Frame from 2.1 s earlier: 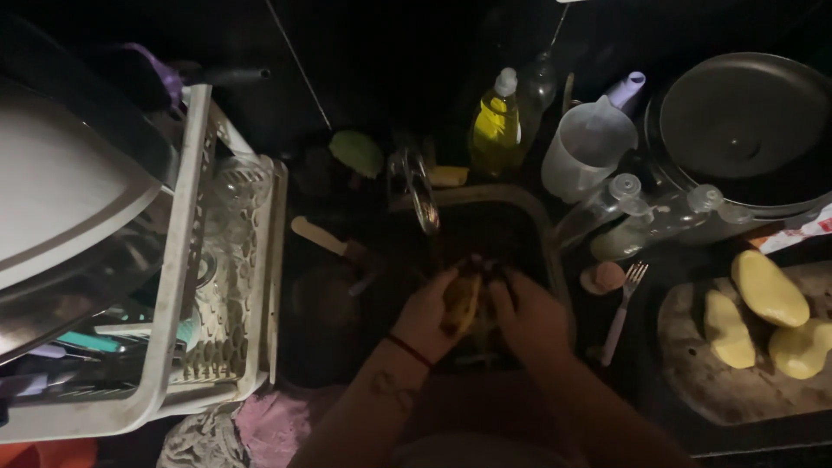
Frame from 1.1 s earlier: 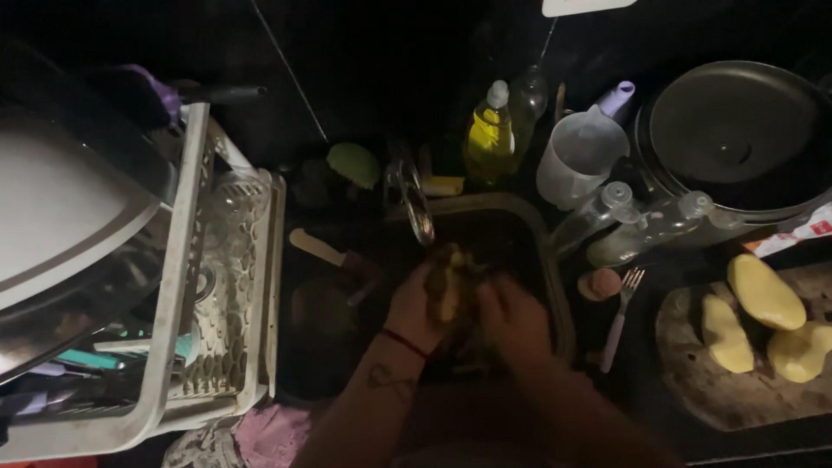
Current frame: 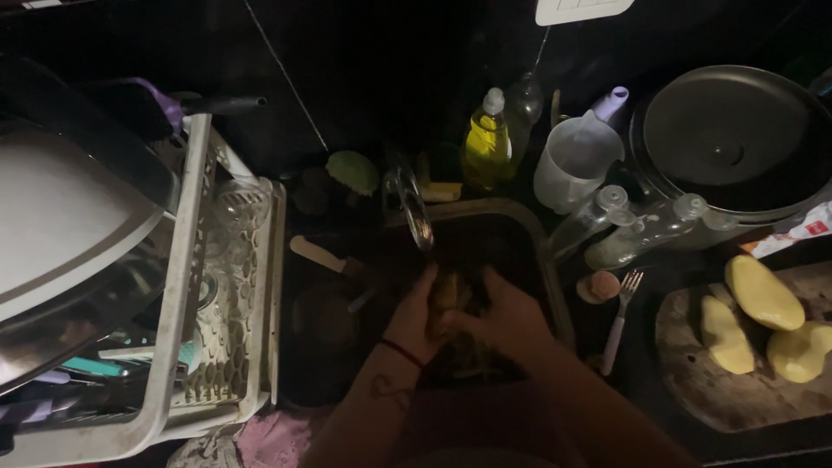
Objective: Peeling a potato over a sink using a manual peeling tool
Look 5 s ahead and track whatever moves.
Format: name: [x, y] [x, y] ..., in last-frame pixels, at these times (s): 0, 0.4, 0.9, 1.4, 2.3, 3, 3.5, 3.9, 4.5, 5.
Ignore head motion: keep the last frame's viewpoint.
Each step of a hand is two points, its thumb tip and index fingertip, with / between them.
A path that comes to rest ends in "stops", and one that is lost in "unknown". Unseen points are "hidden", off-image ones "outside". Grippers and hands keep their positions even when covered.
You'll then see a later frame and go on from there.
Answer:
slender oblong potato: [446, 299] [436, 290] [445, 303] [444, 296] [445, 290] [440, 282] [442, 280] [441, 284] [457, 309] [462, 314]
black-handled peeler: [476, 291] [451, 342] [481, 285] [457, 344] hidden [456, 337] [451, 316] [463, 316] [484, 316] [486, 334]
left hand: [456, 302]/[443, 259] [443, 270]/[428, 261] [449, 264]/[458, 272] [454, 285]/[449, 272] [439, 262]/[451, 273] [451, 285]/[445, 272] [449, 272]/[448, 260] [461, 304]/[440, 251] [467, 312]/[466, 291] [470, 320]/[466, 308]
right hand: [437, 312]/[486, 272] [437, 352]/[458, 325] [452, 296]/[491, 267] [461, 345]/[466, 320] [487, 292]/[497, 293] [472, 332]/[479, 349] [463, 331]/[464, 324] [506, 301]/[495, 313] [452, 314]/[485, 299] [453, 333]/[471, 324]

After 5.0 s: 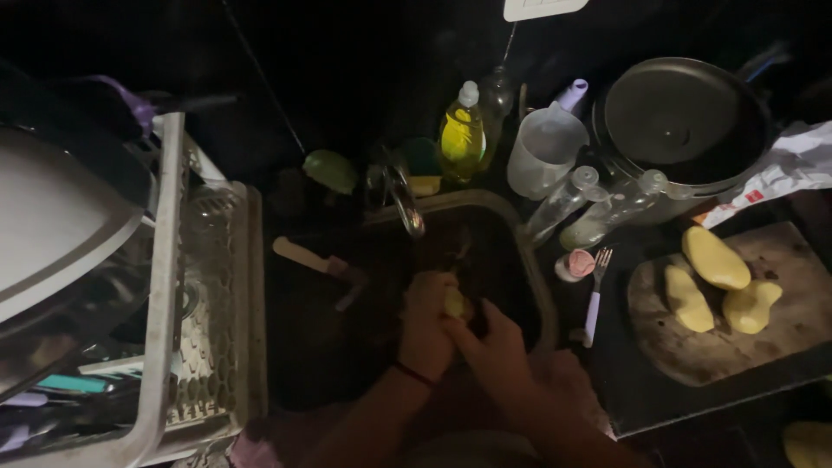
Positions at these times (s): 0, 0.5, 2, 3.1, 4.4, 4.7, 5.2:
slender oblong potato: [452, 302] [452, 298] [421, 267] [429, 295] [441, 273] [435, 269] [430, 269]
black-handled peeler: [477, 319] [472, 326] [501, 322] [492, 324] [480, 279] [465, 287] [456, 291]
left hand: [461, 307]/[456, 295] [444, 299]/[445, 289] [442, 256]/[440, 252] [454, 272]/[451, 282] [443, 277]/[415, 267] [431, 303]/[414, 262] [418, 256]/[397, 271]
right hand: [446, 320]/[462, 311] [454, 320]/[464, 309] [503, 340]/[506, 307] [470, 304]/[473, 289] [454, 280]/[473, 267] [450, 291]/[463, 271] [438, 293]/[454, 273]

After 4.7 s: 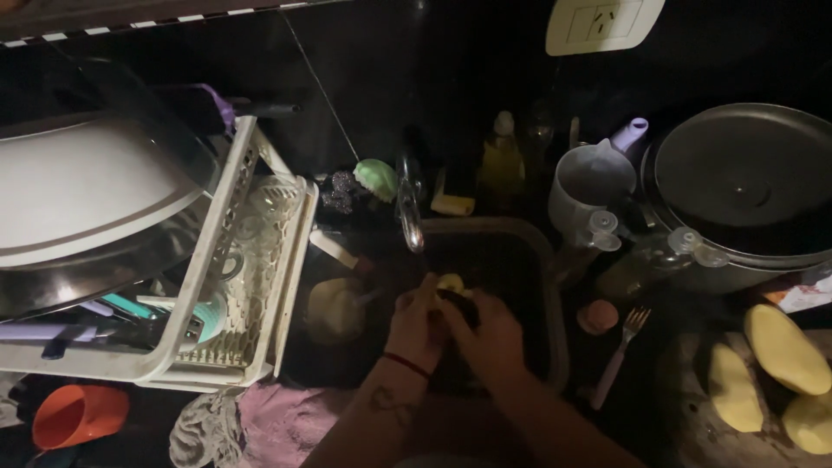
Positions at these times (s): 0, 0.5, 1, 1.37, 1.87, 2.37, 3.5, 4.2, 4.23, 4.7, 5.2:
slender oblong potato: [450, 286] [442, 285] [409, 281] [442, 294] [552, 355] outside outside stops
black-handled peeler: [465, 308] [457, 310] [445, 276] [481, 283] [603, 381] outside hidden [556, 440] [555, 441] stops
plump brown potato: hidden hidden hidden hidden hidden hidden hidden hidden hidden [487, 346] [454, 324]
left hand: [441, 317]/[433, 275] [430, 269]/[414, 280] [418, 280]/[409, 271] [442, 286]/[446, 273] [460, 382]/[466, 353] [452, 386]/[450, 373] [452, 368]/[452, 341] [475, 361]/[476, 349] [478, 362]/[476, 354] [491, 358]/[496, 333] [453, 298]/[463, 306]
right hand: [447, 308]/[469, 293] [435, 307]/[464, 293] [406, 277]/[451, 261] [429, 299]/[482, 274] [556, 367]/[599, 367] outside outside/[791, 461] [536, 412]/[549, 400] [534, 411]/[547, 400] [536, 412]/[545, 414] [523, 416]/[540, 406]

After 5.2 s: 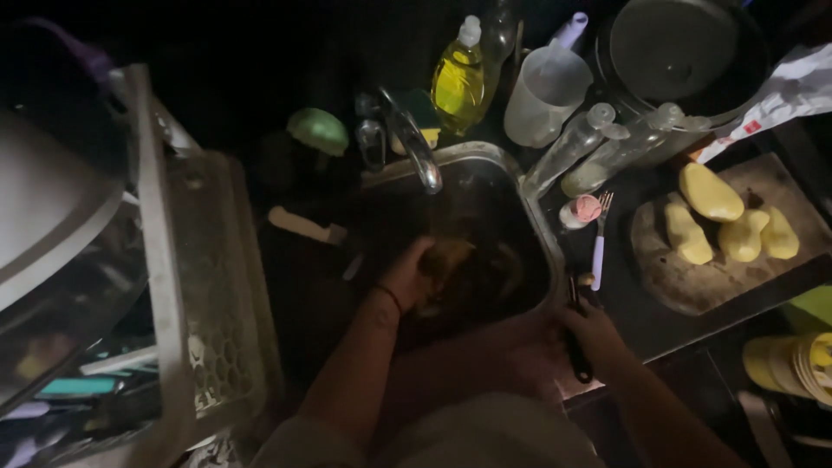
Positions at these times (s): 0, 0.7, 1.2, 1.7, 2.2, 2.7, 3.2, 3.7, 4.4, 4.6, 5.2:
black-handled peeler: [576, 333] [513, 280] [489, 269] [491, 260] [482, 284] [482, 261] [481, 257] [464, 280] [477, 246] [474, 256] [477, 254]
left hand: [440, 238]/[443, 245] [446, 240]/[457, 250] [469, 273]/[442, 244] [445, 275]/[424, 239] [439, 221]/[433, 238] [439, 227]/[443, 237] [407, 236]/[411, 242] [416, 231]/[425, 248] [448, 223]/[417, 232] [458, 232]/[417, 231] [453, 259]/[400, 228]
right hand: [543, 319]/[546, 306] [496, 304]/[514, 272] [461, 320]/[491, 248] [466, 303]/[491, 245] [470, 298]/[484, 272] [462, 291]/[476, 249] [457, 286]/[483, 243] [458, 287]/[472, 263] [455, 274]/[478, 230] [455, 278]/[470, 237] [456, 282]/[470, 227]

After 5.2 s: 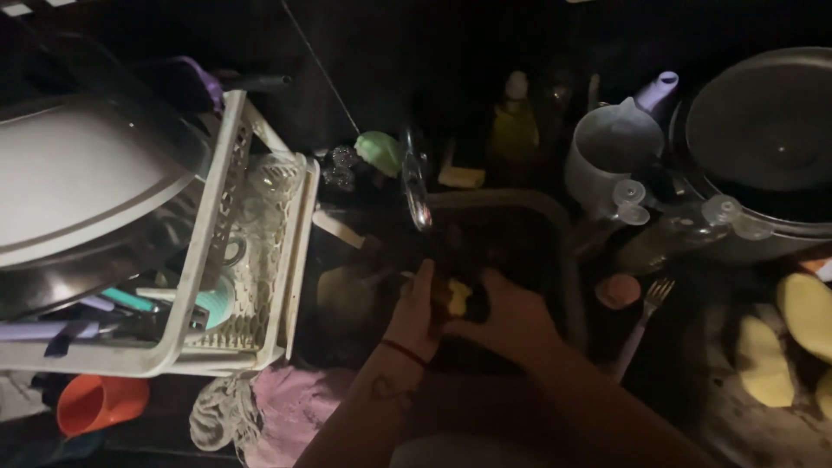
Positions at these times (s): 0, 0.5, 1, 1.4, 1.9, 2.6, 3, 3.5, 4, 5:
black-handled peeler: [476, 302] [477, 310] [500, 278] [490, 279] hidden hidden [455, 291] [475, 283] [495, 275] hidden
plump brown potato: [451, 298] [429, 259] [459, 267] [451, 291] [443, 279] [457, 273] [455, 263] [447, 266] [462, 283] [457, 298]
left hand: [457, 299]/[420, 255] [437, 290]/[404, 234] [444, 253]/[460, 249] [444, 254]/[451, 268] [426, 291]/[438, 265] [470, 284]/[441, 245] [458, 251]/[462, 252] [466, 270]/[440, 237] [459, 265]/[456, 248] [466, 285]/[454, 250]
right hand: [437, 322]/[484, 273] [463, 328]/[475, 306] [474, 292]/[500, 267] [461, 290]/[494, 276] [469, 302]/[497, 282] [488, 291]/[491, 304] [465, 297]/[472, 307] [526, 286]/[508, 298] [502, 263]/[503, 290] [485, 288]/[499, 300]

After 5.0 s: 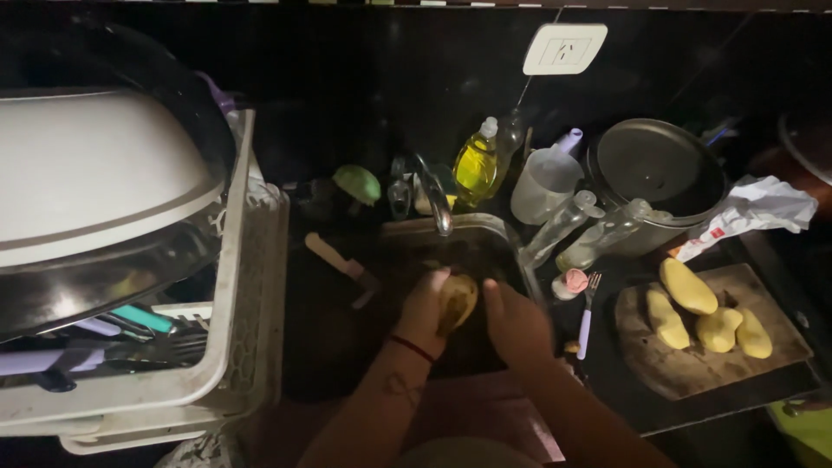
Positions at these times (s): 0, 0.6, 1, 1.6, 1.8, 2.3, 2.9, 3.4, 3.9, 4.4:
black-handled peeler: hidden hidden hidden [475, 291] [472, 287] [478, 289] [473, 308] [478, 286] [469, 310] [493, 304]
plump brown potato: [456, 302] [452, 287] stops
left hand: [469, 286]/[444, 261] [441, 256]/[449, 269] [451, 251]/[462, 268] [434, 254]/[442, 269] [429, 243]/[433, 264] [443, 273]/[445, 267] [435, 243]/[433, 263] [450, 249]/[446, 263] [448, 245]/[448, 264] [448, 255]/[464, 267]
right hand: [487, 285]/[490, 300] [462, 315]/[470, 328] [465, 267]/[482, 280] [445, 300]/[478, 299] [437, 299]/[478, 297] [451, 298]/[481, 273] [455, 307]/[474, 305] [456, 309]/[488, 279] [461, 319]/[476, 296] [477, 309]/[491, 307]

